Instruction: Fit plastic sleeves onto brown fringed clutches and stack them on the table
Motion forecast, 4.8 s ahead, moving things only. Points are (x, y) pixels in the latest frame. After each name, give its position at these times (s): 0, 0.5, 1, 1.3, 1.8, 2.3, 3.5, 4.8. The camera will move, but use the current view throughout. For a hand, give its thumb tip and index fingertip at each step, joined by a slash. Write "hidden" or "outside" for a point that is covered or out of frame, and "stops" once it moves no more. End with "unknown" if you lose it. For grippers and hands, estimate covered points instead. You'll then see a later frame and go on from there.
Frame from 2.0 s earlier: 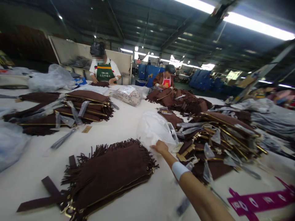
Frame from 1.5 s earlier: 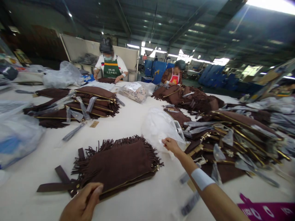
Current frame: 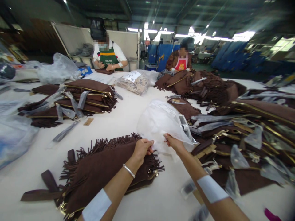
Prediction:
clear plastic sleeve: (159, 143) (133, 158) outside outside outside outside outside outside
brown fringed clutch: (108, 169) (108, 169) (108, 169) (108, 169) (108, 169) (108, 169) (106, 177) (101, 180)
left hand: (155, 141)/(151, 147) (134, 161)/(133, 165) outside outside outside outside outside outside

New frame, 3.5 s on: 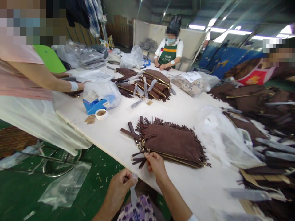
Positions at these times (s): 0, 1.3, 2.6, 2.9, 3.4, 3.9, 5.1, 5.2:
clear plastic sleeve: (133, 192) (134, 192) (139, 188) (140, 189) (141, 190) (140, 190) (146, 192) (146, 191)
left hand: (135, 179)/(131, 183) (138, 180)/(133, 183) (142, 175)/(137, 178) (143, 175)/(139, 178) (145, 173)/(142, 179) (147, 171)/(143, 179) (147, 170)/(146, 178) (147, 169)/(146, 178)
right hand: (146, 153)/(150, 160) (144, 162)/(145, 160) (145, 159)/(147, 164) (144, 160)/(148, 166) (145, 160)/(150, 167) (150, 156)/(150, 165) (150, 162)/(148, 170) (150, 162)/(147, 171)

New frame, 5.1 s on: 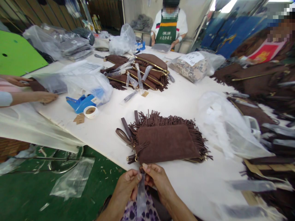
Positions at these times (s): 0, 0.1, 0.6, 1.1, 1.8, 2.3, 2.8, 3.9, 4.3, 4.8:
clear plastic sleeve: (141, 196) (141, 196) (145, 194) (145, 194) (146, 191) (147, 191) (146, 189) (147, 191) (146, 185) (142, 180)
left hand: (142, 172)/(142, 179) (141, 171)/(142, 179) (145, 179)/(144, 181) (147, 174)/(149, 186) (142, 169)/(149, 181) (145, 170)/(146, 180) (143, 169)/(145, 179) (145, 165)/(144, 176) (143, 163)/(143, 168) (143, 161)/(142, 167)
right hand: (145, 164)/(143, 171) (145, 164)/(143, 171) (146, 163)/(144, 170) (146, 163)/(145, 170) (146, 163)/(144, 171) (146, 163)/(143, 171) (146, 163)/(147, 173) (152, 172)/(151, 177) (151, 172)/(147, 175) (148, 170)/(145, 172)

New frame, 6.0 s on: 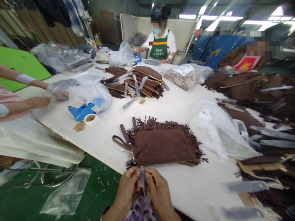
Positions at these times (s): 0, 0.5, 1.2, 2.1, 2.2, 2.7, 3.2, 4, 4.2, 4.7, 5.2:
clear plastic sleeve: (144, 186) (143, 185) (143, 186) (145, 188) (145, 188) (140, 186) (141, 187) (143, 186) (144, 187) (143, 182) (145, 180)
left hand: (140, 169)/(142, 173) (141, 171)/(141, 174) (142, 171)/(142, 172) (147, 172)/(147, 175) (147, 172)/(146, 174) (144, 177)/(144, 171) (142, 174)/(142, 175) (144, 175)/(141, 180) (143, 174)/(141, 179) (141, 168)/(141, 174) (139, 165)/(140, 170)
right hand: (150, 174)/(144, 172) (147, 173)/(142, 172) (144, 176)/(142, 173) (148, 178)/(147, 186) (148, 180)/(147, 188) (150, 176)/(145, 171) (149, 176)/(145, 178) (147, 187)/(149, 194) (148, 184)/(148, 194) (148, 180)/(147, 191) (149, 178)/(149, 186)

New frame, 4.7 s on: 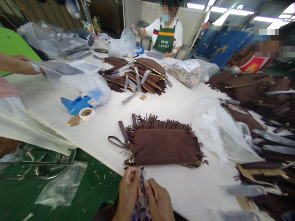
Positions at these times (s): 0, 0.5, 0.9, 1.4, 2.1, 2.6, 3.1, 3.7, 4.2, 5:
clear plastic sleeve: (142, 184) (144, 183) (145, 183) (155, 203) outside outside outside (130, 200) (125, 198) (128, 197)
left hand: (141, 170)/(140, 175) (139, 166)/(139, 171) (140, 162)/(142, 170) (142, 186)/(143, 187) outside outside (153, 219)/(156, 215) (133, 201)/(134, 203) (128, 198)/(128, 202) (132, 198)/(133, 200)
right hand: (148, 183)/(145, 194) (149, 180)/(149, 189) (151, 184)/(150, 192) (163, 208)/(162, 216) outside outside outside (144, 178)/(142, 178) (139, 178)/(140, 183) (133, 177)/(136, 182)

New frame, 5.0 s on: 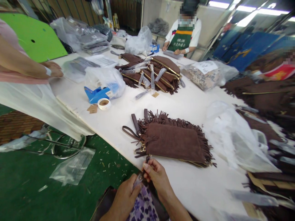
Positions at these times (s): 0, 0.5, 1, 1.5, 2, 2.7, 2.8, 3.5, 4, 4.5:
clear plastic sleeve: (138, 181) (142, 177) (143, 173) (143, 170) (144, 168) (146, 165) (146, 165) (148, 164) (148, 162) (152, 162)
left hand: (142, 182)/(142, 185) (146, 177)/(146, 178) (140, 170)/(146, 182) (144, 169)/(146, 173) (146, 169)/(147, 172) (150, 164)/(150, 171) (151, 164)/(151, 170) (155, 164)/(153, 165) (155, 162)/(154, 164) (157, 156)/(155, 162)
right hand: (145, 163)/(147, 168) (144, 164)/(149, 168) (148, 160)/(149, 168) (150, 156)/(149, 166) (151, 153)/(148, 162) (153, 153)/(149, 162) (154, 153)/(150, 162) (153, 153)/(153, 164) (153, 154)/(152, 163) (158, 156)/(153, 160)

